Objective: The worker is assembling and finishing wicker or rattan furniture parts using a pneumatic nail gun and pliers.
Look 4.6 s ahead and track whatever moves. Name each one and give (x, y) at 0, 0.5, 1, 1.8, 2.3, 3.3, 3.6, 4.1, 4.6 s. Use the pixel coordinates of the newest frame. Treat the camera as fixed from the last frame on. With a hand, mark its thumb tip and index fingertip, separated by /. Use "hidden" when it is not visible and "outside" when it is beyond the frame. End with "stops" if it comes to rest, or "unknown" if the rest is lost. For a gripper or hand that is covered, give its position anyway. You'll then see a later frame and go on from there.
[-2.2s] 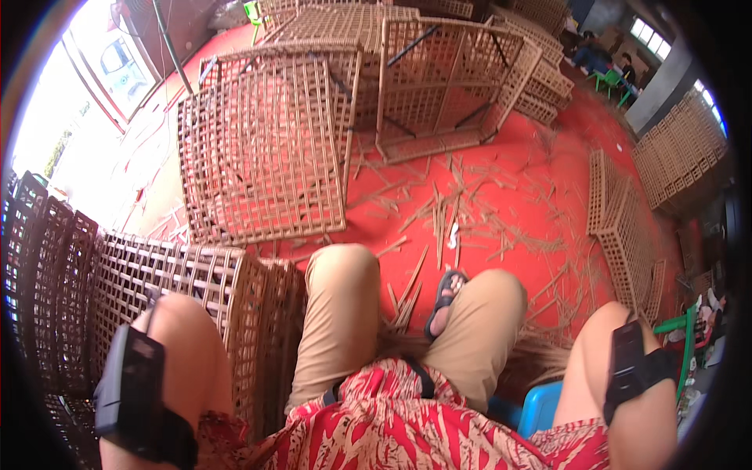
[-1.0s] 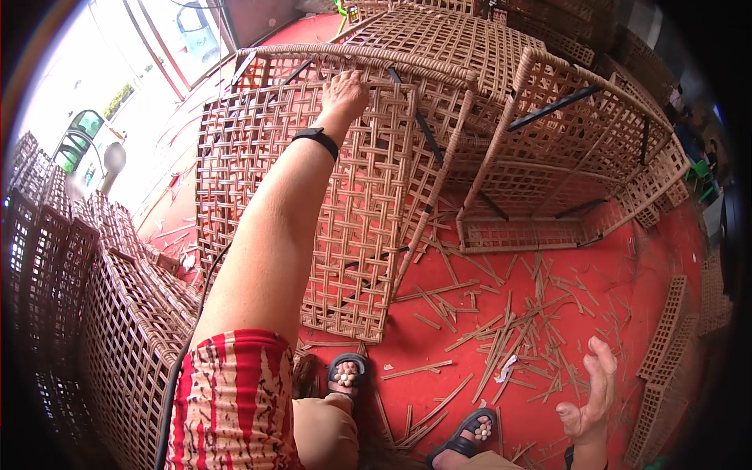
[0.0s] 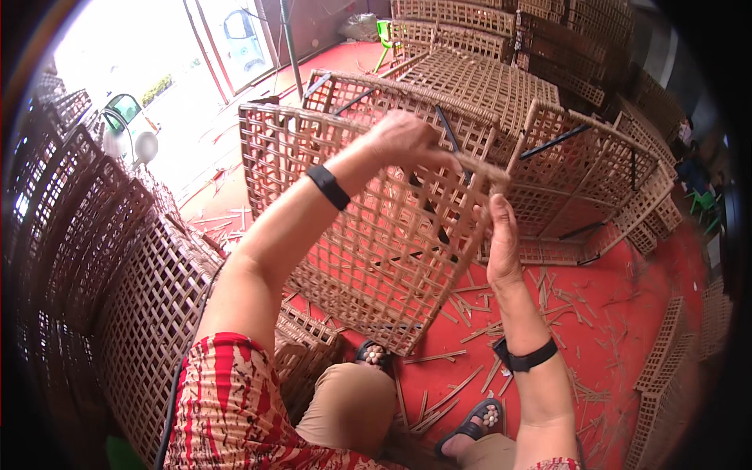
woven wicker panel with folded side: (364, 223) (425, 332) (491, 409) outside outside outside (587, 457) (577, 466) (561, 468)
left hand: (457, 168)/(418, 153) (594, 409)/(570, 371) (539, 431)/(546, 400) (316, 212)/(312, 209) (602, 177)/(585, 129) (595, 365)/(599, 334) (601, 338)/(617, 309) (566, 350)/(603, 332) (567, 386)/(598, 366)
right hand: (507, 199)/(492, 190) (666, 395)/(641, 386) (629, 451)/(616, 455) outside outside outside/(465, 431) (492, 425)/(514, 392) (577, 355)/(593, 353) (575, 372)/(577, 374)

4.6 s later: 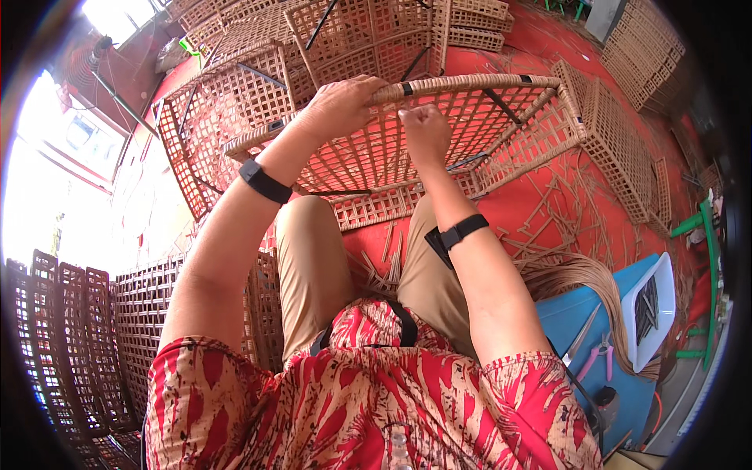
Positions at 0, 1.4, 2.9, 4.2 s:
woven wicker panel with folded side: (411, 141) (402, 190) (390, 187) (388, 186)
left hand: (372, 108)/(384, 84) (431, 179)/(417, 155) (432, 228)/(430, 184) (432, 214)/(428, 179)
right hand: (405, 113)/(415, 116) (451, 149)/(440, 158) (455, 193)/(461, 198) (456, 205)/(442, 177)

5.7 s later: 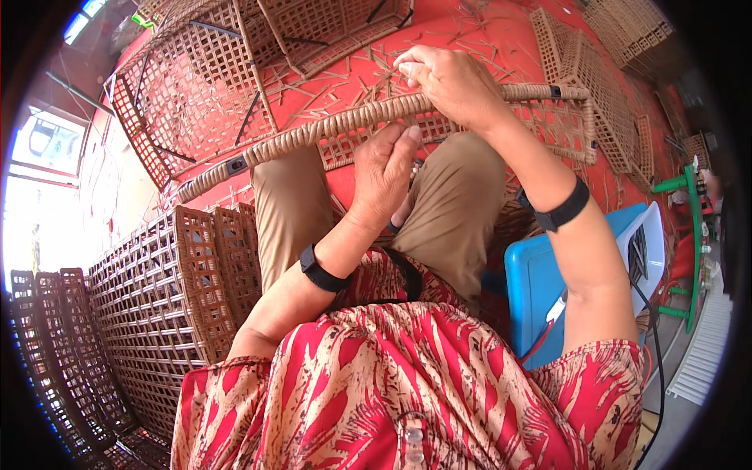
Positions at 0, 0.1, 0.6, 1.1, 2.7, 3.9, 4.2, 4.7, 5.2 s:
woven wicker panel with folded side: (394, 123) (393, 119) (388, 74) (384, 64) (409, 140) (336, 138) (325, 137) (318, 140) (313, 140)
gray pneumatic nail gun: hidden hidden hidden hidden (603, 363) (634, 344) (409, 171) (329, 150) (276, 138)
left hand: (416, 131)/(415, 145) (414, 125)/(415, 143) (357, 45)/(367, 56) (362, 25)/(375, 36) (344, 176)/(349, 187) (383, 191)/(390, 204) (392, 187)/(403, 188) (403, 191)/(414, 186) (401, 194)/(408, 191)
right hand: (408, 63)/(406, 60) (403, 58)/(402, 57) outside outside (525, 225)/(531, 207) (649, 345)/(647, 353) (502, 241)/(514, 207) (440, 212)/(454, 188) (421, 180)/(441, 175)

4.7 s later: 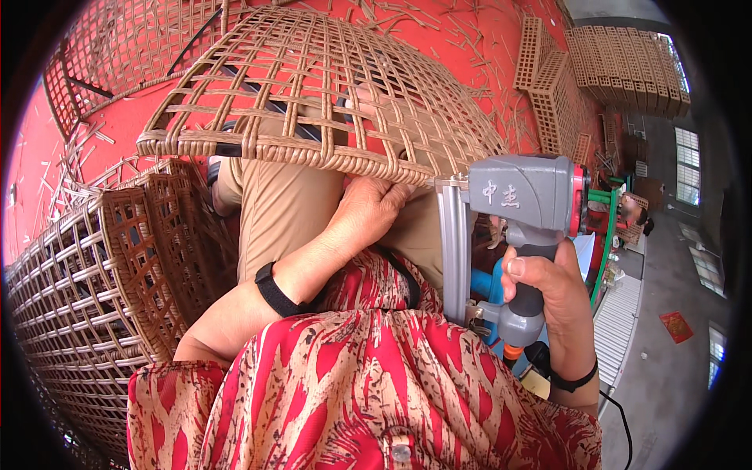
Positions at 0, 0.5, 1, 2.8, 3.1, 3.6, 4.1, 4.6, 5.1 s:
woven wicker panel with folded side: (323, 100) (320, 100) (319, 101) (397, 115) (374, 98) (372, 96) (372, 96) (367, 93) (380, 106)
gray pneumatic nail gun: (517, 233) (510, 219) (504, 188) (525, 349) (530, 346) (542, 339) stops
purple-handled cutting pliers: (537, 300) (537, 300) (537, 300) (537, 300) (529, 294) (583, 298) (521, 231) (502, 227) (488, 227)
left hand: (406, 183)/(413, 177) (410, 190)/(410, 183) (415, 192)/(414, 188) (348, 145)/(353, 149) (371, 153)/(374, 157) (383, 161)/(381, 180) (434, 211)/(443, 194) (409, 149)/(411, 131) (396, 177)/(398, 167)
right hand: (516, 266)/(504, 226) (519, 241)/(507, 218) (536, 208)/(519, 199) (512, 332)/(533, 332) (518, 289)/(528, 284) (565, 306)/(574, 299) (472, 258)/(453, 194) (461, 252)/(442, 222) (456, 261)/(441, 240)

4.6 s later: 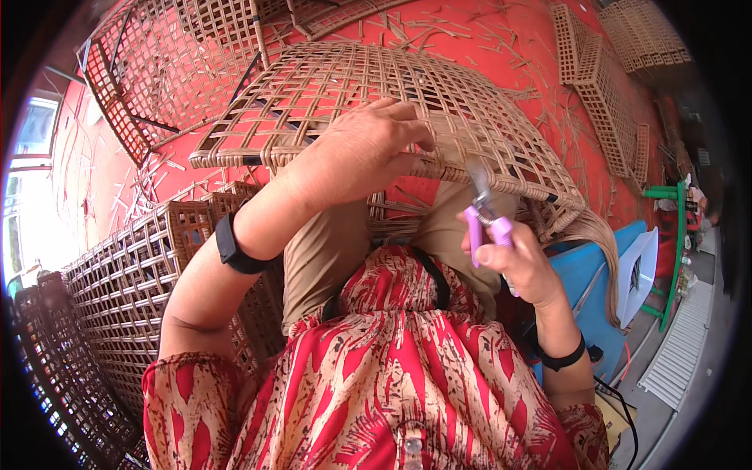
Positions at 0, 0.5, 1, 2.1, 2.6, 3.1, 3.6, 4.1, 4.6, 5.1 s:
woven wicker panel with folded side: (382, 112) (393, 121) (392, 122) (373, 118) (365, 118) (363, 115) (378, 121) (386, 123) (389, 129) (391, 129)
purple-handled cutting pliers: (485, 215) (480, 234) (475, 222) (482, 213) (495, 198) (502, 199) (499, 207) (499, 215) (494, 219) (490, 224)
left hand: (417, 156)/(420, 140) (404, 183)/(408, 174) (403, 154)/(417, 157) (403, 174)/(398, 163) (414, 174)/(420, 166) (418, 178)/(427, 171) (432, 168)/(437, 172) (429, 176)/(434, 179) (425, 173)/(425, 179) (440, 170)/(443, 168)
right hand: (481, 255)/(470, 227) (484, 266)/(476, 247) (488, 242)/(482, 253) (494, 239)/(521, 211) (501, 230)/(544, 208) (514, 228)/(542, 205) (517, 236)/(540, 204) (515, 235)/(531, 205) (511, 239)/(524, 205) (509, 247)/(519, 205)

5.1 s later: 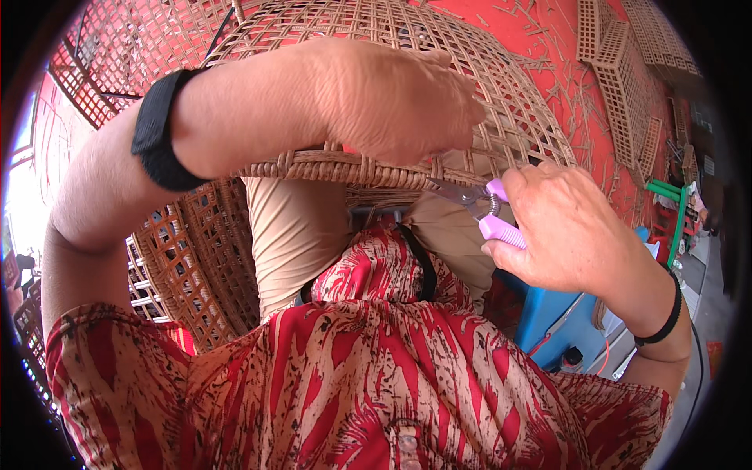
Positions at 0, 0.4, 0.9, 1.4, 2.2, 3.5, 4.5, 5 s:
woven wicker panel with folded side: (376, 94) (362, 95) (369, 92) (374, 88) (366, 77) (326, 37) (374, 69) (358, 75)
purple-handled cutting pliers: (484, 206) (494, 201) (484, 185) (476, 173) (471, 175) (478, 136) (474, 163) (480, 177)
left hand: (432, 147)/(436, 143) (389, 132)/(380, 123) (392, 206)/(387, 202) (398, 154)/(384, 144) (411, 139)/(408, 134) (435, 130)/(434, 117) (444, 109)/(427, 92) (459, 137)/(441, 120)
right hand: (505, 240)/(520, 192) (510, 233)/(535, 199) (502, 210)/(522, 175) (491, 199)/(509, 162) (502, 205)/(525, 187) (485, 151)/(488, 135) (490, 187)/(509, 158) (501, 207)/(517, 171)

